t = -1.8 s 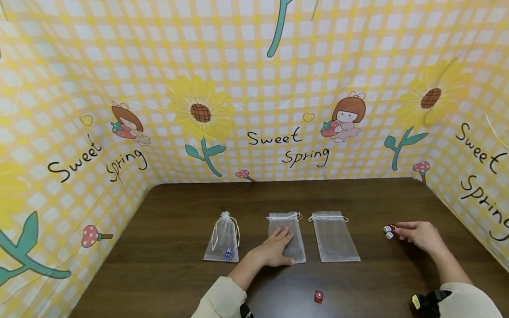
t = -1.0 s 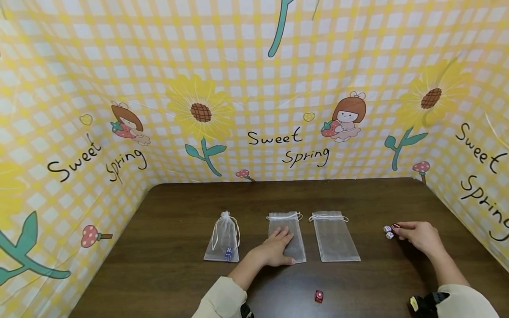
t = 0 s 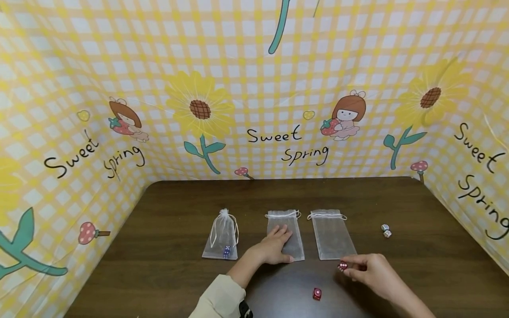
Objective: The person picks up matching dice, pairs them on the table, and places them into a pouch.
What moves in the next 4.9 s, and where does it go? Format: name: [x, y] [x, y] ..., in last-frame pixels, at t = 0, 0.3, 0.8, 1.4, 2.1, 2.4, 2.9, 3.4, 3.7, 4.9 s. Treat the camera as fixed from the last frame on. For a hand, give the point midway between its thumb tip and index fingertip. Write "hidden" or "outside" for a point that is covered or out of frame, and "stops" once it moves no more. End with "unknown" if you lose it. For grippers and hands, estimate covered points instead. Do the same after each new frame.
red die: [343, 266] [331, 283] [327, 292] stops
sheer white drawstring pouch: [285, 235] [285, 235] [285, 235] [285, 235] [284, 232] [281, 226] [284, 221] [295, 231] [299, 237] [308, 237]
right hand: [332, 264] [320, 280] [316, 291] [325, 273] [321, 258] [319, 256] [318, 252] [309, 243] [308, 235] [315, 229]

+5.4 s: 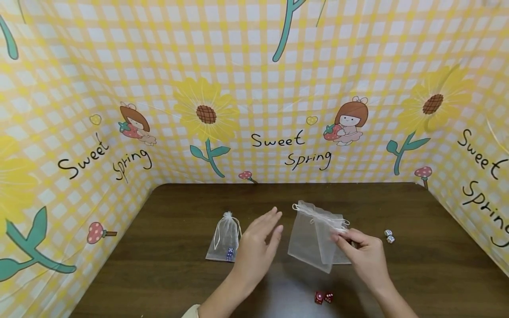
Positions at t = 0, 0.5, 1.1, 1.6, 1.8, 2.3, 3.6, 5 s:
red die: [329, 298] [329, 298] [329, 298] [329, 298] [329, 298] [329, 298] [334, 277] [310, 243]
sheer white drawstring pouch: [315, 236] [307, 252] [303, 257] [296, 250] [295, 246] [291, 244] [291, 248] [300, 268]
left hand: [275, 221] [283, 224] [283, 229] [281, 228] [280, 225] [276, 223] [275, 226] [290, 242]
right hand: [323, 235] [315, 248] [311, 251] [311, 247] [314, 248] [318, 264] [322, 276] [301, 242]

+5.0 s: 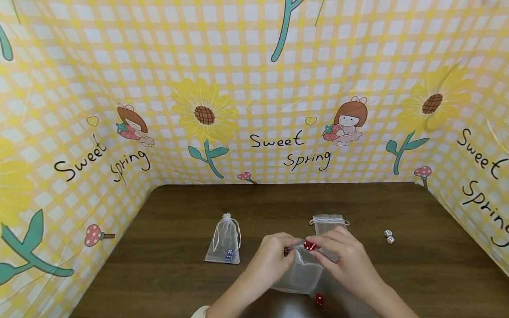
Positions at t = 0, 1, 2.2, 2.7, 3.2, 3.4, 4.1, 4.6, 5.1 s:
red die: [309, 246] [288, 265] [291, 271] [290, 273] [291, 273] [293, 274] [296, 274] [291, 273] [287, 267]
red die: [320, 300] [320, 300] [320, 290] [343, 255] [340, 232] [337, 228] [314, 234] [292, 268] [290, 262]
sheer white drawstring pouch: [300, 269] [288, 249] [292, 254] [293, 255] [294, 256] [296, 256] [300, 258] [297, 255] [295, 249]
left hand: [289, 243] [278, 227] [280, 231] [282, 233] [284, 234] [285, 234] [288, 235] [286, 233] [281, 229]
right hand: [300, 244] [315, 260] [308, 289] [330, 254] [328, 231] [326, 228] [306, 235] [309, 235] [312, 235]

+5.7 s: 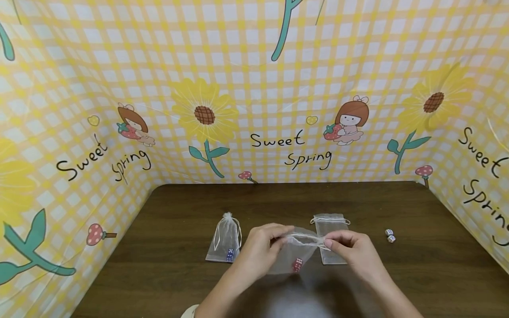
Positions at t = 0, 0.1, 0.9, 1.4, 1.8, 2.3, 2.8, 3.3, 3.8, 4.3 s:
red die: [296, 269] [299, 272] [316, 268] [317, 259] [317, 268] [315, 265] [307, 257] [309, 261] [310, 266] [309, 260]
red die: [298, 262] [301, 266] [316, 262] [317, 253] [317, 262] [315, 259] [308, 251] [310, 255] [311, 259] [311, 254]
sheer white drawstring pouch: [295, 252] [295, 256] [307, 251] [307, 246] [307, 250] [305, 249] [303, 244] stops
left hand: [282, 231] [281, 230] [276, 233] [273, 234] [270, 233] [269, 232] [266, 229] stops
right hand: [315, 238] [318, 236] [335, 227] [337, 226] [339, 226] [342, 225] [350, 224] [353, 224] stops

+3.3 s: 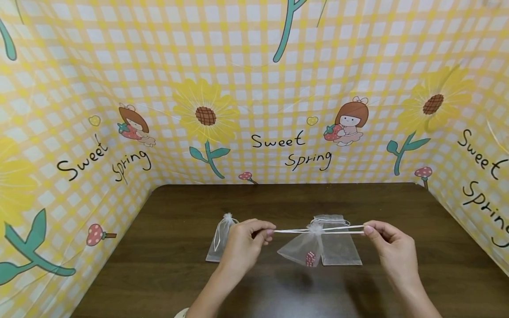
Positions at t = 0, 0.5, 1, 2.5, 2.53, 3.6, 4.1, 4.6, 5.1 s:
red die: [309, 261] [311, 267] [310, 261] [289, 257] [289, 257] [286, 248] stops
red die: [311, 255] [312, 260] [311, 255] [291, 250] [290, 251] [280, 247] stops
sheer white drawstring pouch: [305, 246] [305, 248] [306, 245] [284, 240] [284, 240] [280, 232] stops
left hand: [265, 229] [264, 229] [264, 229] [251, 234] [250, 234] [258, 226] [256, 213] [296, 202] [340, 234]
right hand: [354, 225] [354, 224] [356, 223] [319, 204] [316, 204] [286, 228] [299, 216] [359, 216] [390, 231]

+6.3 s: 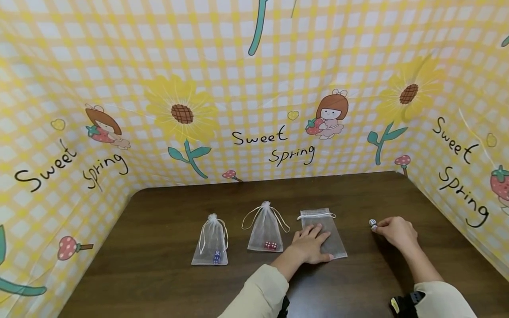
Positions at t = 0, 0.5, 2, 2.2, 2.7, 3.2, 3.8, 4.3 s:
white die: [375, 228] [375, 227] [338, 297] stops
right hand: [365, 227] [365, 227] [330, 284] [341, 251] [363, 220] [361, 221] [365, 221] [361, 232]

